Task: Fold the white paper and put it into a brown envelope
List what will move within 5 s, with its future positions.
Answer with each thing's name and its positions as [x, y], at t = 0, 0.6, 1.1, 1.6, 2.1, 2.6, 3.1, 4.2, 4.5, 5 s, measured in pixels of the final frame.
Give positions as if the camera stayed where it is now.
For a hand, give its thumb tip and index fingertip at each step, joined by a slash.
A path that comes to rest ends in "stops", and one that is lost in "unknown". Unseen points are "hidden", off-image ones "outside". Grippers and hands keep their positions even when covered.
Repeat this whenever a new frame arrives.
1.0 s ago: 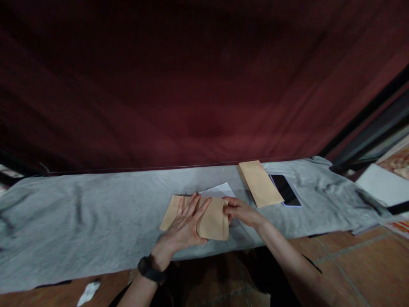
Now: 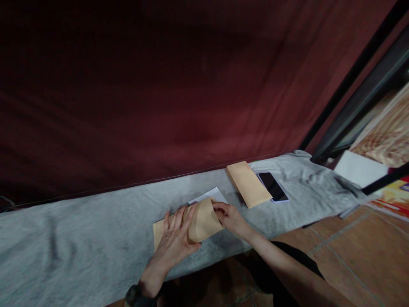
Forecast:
brown envelope: [189, 227] [187, 228] [185, 228] [161, 230] [159, 229] [161, 227] [182, 220] [187, 213] [190, 205] [192, 213]
left hand: [197, 241]/[194, 207] [198, 244]/[195, 208] [190, 243]/[190, 209] [170, 240]/[164, 207] [168, 240]/[160, 208] [170, 234]/[162, 205] [188, 234]/[183, 201] [192, 229]/[197, 206] [200, 228]/[211, 208] [203, 242]/[216, 226]
right hand: [214, 212]/[209, 212] [208, 215]/[206, 212] [210, 208]/[205, 216] [218, 206]/[222, 198] [223, 191]/[222, 193] [218, 200]/[220, 205] [207, 212]/[206, 219] [213, 210]/[213, 210] [212, 217]/[210, 212] [223, 220]/[215, 217]

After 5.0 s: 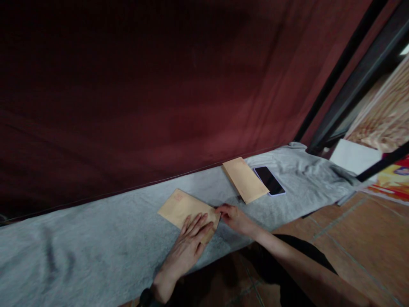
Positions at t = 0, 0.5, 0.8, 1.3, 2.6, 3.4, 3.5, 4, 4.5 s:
left hand: [202, 242]/[214, 224] [206, 239]/[209, 228] [202, 244]/[211, 232] [208, 250]/[208, 232] [206, 218]/[203, 205] [192, 215]/[188, 203] [187, 209]/[181, 199] [203, 243]/[207, 224] [196, 243]/[205, 232]
right hand: [221, 218]/[213, 215] [216, 216]/[212, 217] [210, 234]/[200, 225] [212, 227]/[207, 211] [211, 226]/[207, 211] [212, 224]/[208, 211] [212, 224]/[208, 210] [212, 225]/[208, 208] [213, 231]/[207, 228]

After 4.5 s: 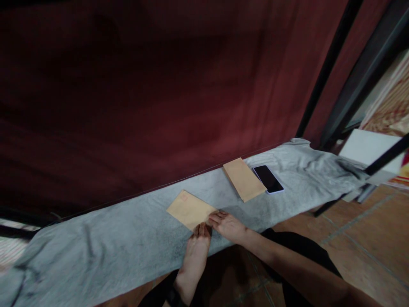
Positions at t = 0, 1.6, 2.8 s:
left hand: [199, 237]/[207, 228] [212, 212]/[211, 201] [219, 227]/[225, 222]
right hand: [214, 227]/[208, 224] [216, 216]/[219, 229] [225, 211]/[218, 212]

